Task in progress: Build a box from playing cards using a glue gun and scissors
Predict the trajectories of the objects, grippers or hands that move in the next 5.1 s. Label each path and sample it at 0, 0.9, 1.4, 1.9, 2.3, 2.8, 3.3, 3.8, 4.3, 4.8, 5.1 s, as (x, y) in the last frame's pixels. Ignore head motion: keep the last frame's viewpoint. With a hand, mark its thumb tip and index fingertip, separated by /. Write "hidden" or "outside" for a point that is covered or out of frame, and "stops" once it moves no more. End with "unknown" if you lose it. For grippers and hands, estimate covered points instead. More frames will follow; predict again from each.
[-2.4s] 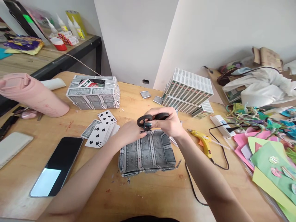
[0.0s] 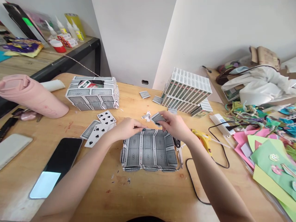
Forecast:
square-cut playing card piece: (158, 118) (155, 125) (152, 127) (151, 126) (149, 128) (149, 128) (150, 128) (150, 128) (150, 129) stops
left hand: (143, 129)/(148, 129) (144, 129)/(148, 130) (143, 129)/(147, 130) (143, 131)/(147, 132) (143, 131)/(142, 135) (144, 130)/(143, 134) (144, 130)/(145, 132) (147, 127)/(149, 128) (147, 129)/(149, 130) stops
right hand: (161, 121)/(157, 118) (160, 124)/(155, 128) (157, 126)/(155, 133) (154, 126)/(156, 131) (152, 127)/(153, 133) (158, 126)/(154, 131) (157, 127)/(153, 128) (155, 129)/(150, 128) (156, 129)/(152, 134) stops

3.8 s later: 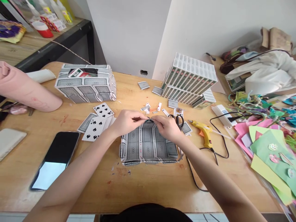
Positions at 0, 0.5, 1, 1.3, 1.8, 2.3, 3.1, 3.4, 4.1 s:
black-handled scissors: (178, 124) (178, 124) (178, 124) (178, 124) (178, 124) (176, 130) (167, 121) (167, 121) (193, 98)
square-cut playing card piece: (149, 120) (149, 121) (149, 122) (149, 122) (149, 123) hidden hidden hidden (118, 111)
left hand: (145, 120)/(148, 120) (146, 121)/(148, 123) (145, 122)/(148, 125) (146, 122)/(148, 124) (145, 123)/(146, 126) (146, 122)/(145, 124) (146, 122)/(147, 125) (145, 120)/(145, 123) (144, 128)/(144, 127)
right hand: (154, 121)/(150, 121) (155, 122)/(152, 126) (154, 123)/(152, 124) (155, 122)/(152, 125) (155, 124)/(153, 127) (177, 119)/(180, 120) (164, 124)/(167, 124) (163, 123)/(168, 125) (195, 81)/(188, 92)

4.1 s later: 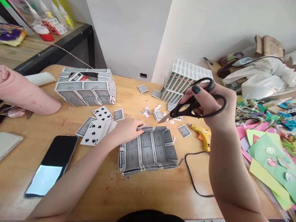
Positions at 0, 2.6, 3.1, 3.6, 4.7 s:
black-handled scissors: (192, 105) (159, 122) (164, 120) (208, 94) (155, 116)
square-cut playing card piece: (119, 115) (119, 115) (119, 115) (119, 115) (126, 112)
right hand: (194, 88)/(187, 98) (176, 120)/(157, 128) (181, 118)/(161, 127) (191, 87)/(177, 93) (151, 112)/(149, 115)

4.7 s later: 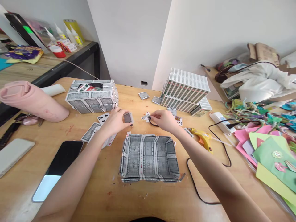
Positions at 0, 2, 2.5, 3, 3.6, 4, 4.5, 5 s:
square-cut playing card piece: (128, 118) (154, 134) (148, 136) stops
left hand: (131, 123)/(130, 113) (145, 136)/(146, 140) (138, 140)/(139, 141) (141, 138)/(140, 143) (141, 137)/(140, 142) (141, 137)/(139, 143) (141, 137)/(139, 142) (146, 139)/(146, 137)
right hand: (151, 117)/(150, 120) (160, 132)/(155, 136) (152, 134)/(151, 137) (149, 135)/(146, 137) (153, 131)/(150, 137) (153, 131)/(149, 135) (155, 133)/(150, 135) (156, 135)/(151, 138)

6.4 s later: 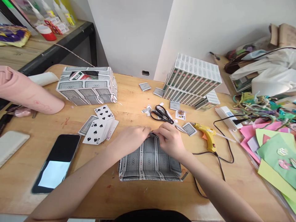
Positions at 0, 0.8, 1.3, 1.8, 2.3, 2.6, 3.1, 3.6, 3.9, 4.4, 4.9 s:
open playing-card box: (150, 157) (150, 156) (151, 154) (150, 144) (150, 147) (151, 147) (150, 148) (151, 147) (151, 148) (151, 147) (152, 149)
left hand: (147, 135)/(147, 134) (145, 133)/(145, 136) (144, 131)/(143, 135) (134, 124)/(141, 123) (135, 123)/(142, 122) (139, 127)/(145, 124) (139, 127)/(144, 124) (139, 126)/(143, 124) (140, 126)/(144, 125) (139, 126)/(144, 124) (139, 129)/(144, 124)
right hand: (159, 132)/(153, 135) (155, 135)/(151, 136) (156, 132)/(152, 135) (157, 127)/(156, 129) (154, 125)/(151, 126) (153, 123)/(150, 125) (153, 124)/(150, 126) (150, 123)/(149, 126) (151, 123)/(150, 126) (151, 123)/(150, 125) (156, 116)/(151, 118)

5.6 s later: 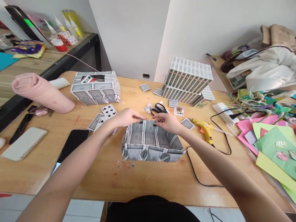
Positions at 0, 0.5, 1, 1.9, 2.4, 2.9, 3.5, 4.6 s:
open playing-card box: (153, 142) (146, 134) (147, 141) (146, 143) (147, 143) (147, 143) (147, 143) (143, 142)
small playing-card strip: hidden hidden hidden hidden (146, 102) (138, 103) (138, 104) (141, 106)
small playing-card strip: hidden hidden hidden hidden (149, 110) (144, 114) (148, 111) (150, 120)
left hand: (141, 122)/(145, 120) (124, 111)/(133, 109) (132, 123)/(136, 120) (132, 124)/(137, 124) (129, 113)/(134, 113) (135, 103)/(135, 103) (137, 104)/(138, 104) (146, 119)/(147, 122)
right hand: (156, 124)/(152, 120) (163, 115)/(160, 112) (159, 119)/(154, 122) (149, 103)/(149, 103) (147, 105)/(148, 107) (149, 112)/(146, 110) (153, 110)/(150, 111) (159, 119)/(156, 120)

